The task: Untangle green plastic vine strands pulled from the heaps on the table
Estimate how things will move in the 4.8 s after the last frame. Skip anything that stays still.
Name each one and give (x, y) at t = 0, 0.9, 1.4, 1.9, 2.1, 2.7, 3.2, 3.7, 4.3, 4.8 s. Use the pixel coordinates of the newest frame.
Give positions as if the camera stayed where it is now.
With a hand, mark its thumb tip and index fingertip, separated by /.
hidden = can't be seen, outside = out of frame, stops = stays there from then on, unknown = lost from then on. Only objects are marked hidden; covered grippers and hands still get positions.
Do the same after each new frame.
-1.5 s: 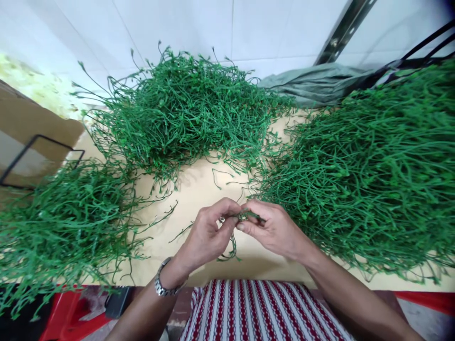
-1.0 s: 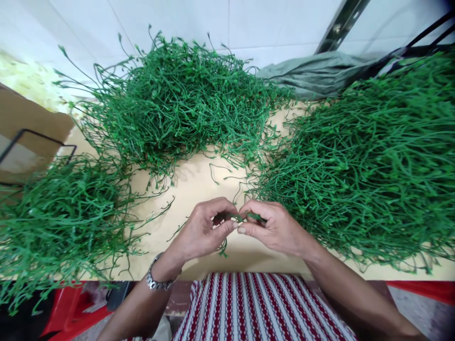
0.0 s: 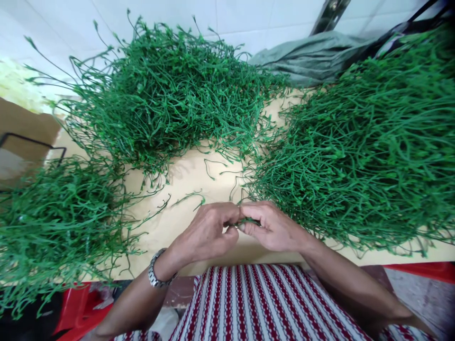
green plastic vine sprig: (240, 222) (235, 205) (228, 214) (231, 203) (240, 198) (237, 203) (232, 207) (227, 213) (229, 209) (232, 212)
left hand: (228, 229)/(230, 232) (240, 205)/(238, 209) (213, 194)/(213, 201) (235, 189)/(234, 190) (234, 192)/(237, 189) (234, 195)/(234, 200) (230, 197)/(229, 200) (217, 184)/(216, 189) (230, 189)/(227, 190) (224, 180)/(220, 186)
right hand: (240, 225)/(244, 232) (247, 189)/(241, 194) (242, 211)/(247, 221) (229, 204)/(229, 201) (232, 201)/(236, 203) (231, 203)/(234, 204) (226, 209)/(232, 212) (237, 200)/(241, 209) (228, 201)/(228, 199) (244, 189)/(244, 199)

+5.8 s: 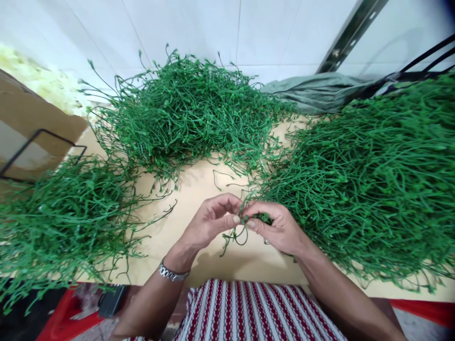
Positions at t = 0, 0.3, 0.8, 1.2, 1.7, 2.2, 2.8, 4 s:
green plastic vine sprig: (242, 222) (241, 219) (244, 222) (243, 222) (245, 223) (248, 214) (261, 227) (248, 208)
left hand: (242, 217)/(242, 211) (242, 219)/(236, 217) (237, 222)/(236, 226) (239, 223)/(237, 226) (238, 223)/(233, 229) (247, 208)/(238, 216) (253, 228)/(247, 237) (241, 203)/(242, 210)
right hand: (243, 221)/(242, 224) (243, 220)/(241, 222) (245, 223)/(238, 226) (243, 224)/(239, 225) (257, 228)/(241, 224) (255, 216)/(249, 215) (273, 234)/(278, 240) (245, 209)/(247, 204)

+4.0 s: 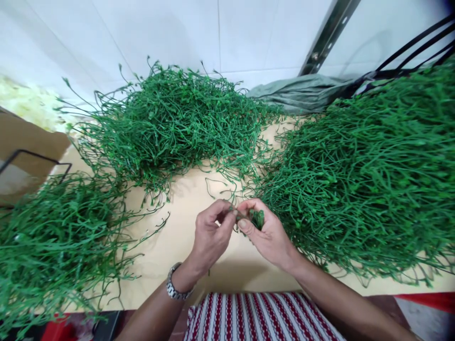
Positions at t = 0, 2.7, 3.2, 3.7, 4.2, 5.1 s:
green plastic vine sprig: (242, 218) (18, 257) hidden hidden hidden hidden
left hand: (235, 212)/(236, 220) (17, 226)/(13, 232) unknown

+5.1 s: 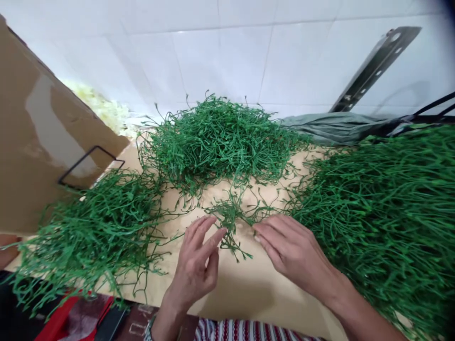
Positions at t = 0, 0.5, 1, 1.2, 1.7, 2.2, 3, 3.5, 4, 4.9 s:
tangled clump of green plastic vine strands: (231, 218) (231, 228) (241, 205) (242, 233) (246, 243) (188, 231) (230, 235) (238, 254) (231, 253) (243, 248)
left hand: (214, 248)/(232, 232) (237, 274)/(246, 267) (227, 250)/(239, 235) (216, 213)/(224, 206) (235, 235)/(240, 216) (171, 219)/(162, 211) (204, 237)/(203, 227) (229, 228)/(231, 240) (226, 219)/(223, 218) (246, 229)/(246, 228)
right hand: (263, 236)/(251, 230) (240, 205)/(236, 206) (258, 190)/(247, 187) (254, 207)/(243, 204) (260, 207)/(248, 203) (259, 191)/(251, 184) (240, 218)/(232, 220) (253, 232)/(239, 230) (246, 243)/(228, 239) (256, 230)/(252, 232)

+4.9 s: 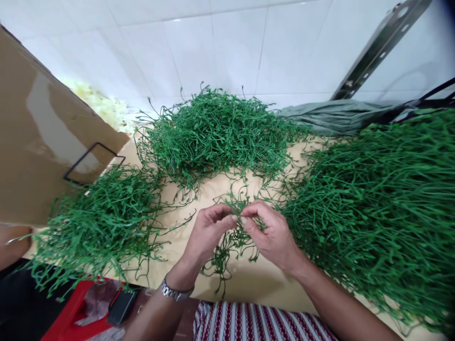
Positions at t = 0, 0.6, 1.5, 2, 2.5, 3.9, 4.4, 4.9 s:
tangled clump of green plastic vine strands: (233, 235) (238, 222) (244, 231) (243, 236) (247, 238) (252, 237) (258, 236) (259, 221)
left hand: (237, 218)/(237, 217) (220, 209)/(226, 209) (245, 229)/(247, 233) (244, 245)/(233, 259) (242, 251)/(228, 262) (249, 237)/(250, 246) (249, 247)/(248, 264) (257, 217)/(257, 220)
right hand: (246, 219)/(242, 220) (274, 212)/(262, 205) (248, 228)/(248, 233) (246, 243)/(250, 252) (258, 256)/(268, 268) (256, 239)/(258, 245) (259, 254)/(269, 262) (331, 201)/(330, 200)

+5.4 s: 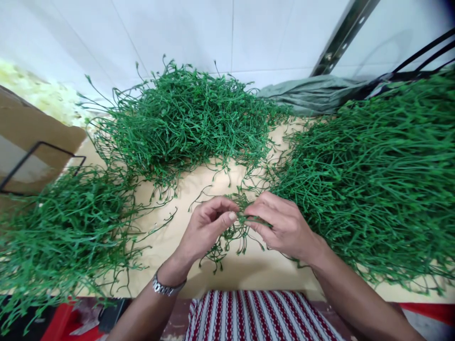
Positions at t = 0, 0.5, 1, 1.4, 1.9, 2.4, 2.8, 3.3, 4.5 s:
tangled clump of green plastic vine strands: (235, 225) (239, 226) (241, 236) (243, 222) (243, 225) (233, 219) (227, 221) (241, 217) (251, 222)
left hand: (239, 214)/(239, 212) (238, 224)/(242, 228) (241, 245)/(237, 262) (242, 232)/(243, 240) (239, 217)/(244, 216) (234, 266)/(235, 279) (232, 270)/(230, 290) (245, 203)/(242, 199) (249, 209)/(247, 208)
right hand: (248, 220)/(244, 218) (243, 233)/(241, 219) (245, 248)/(254, 252) (260, 225)/(262, 234) (244, 222)/(243, 220) (273, 263)/(269, 276) (279, 264)/(282, 284) (252, 203)/(248, 197) (253, 215)/(250, 203)

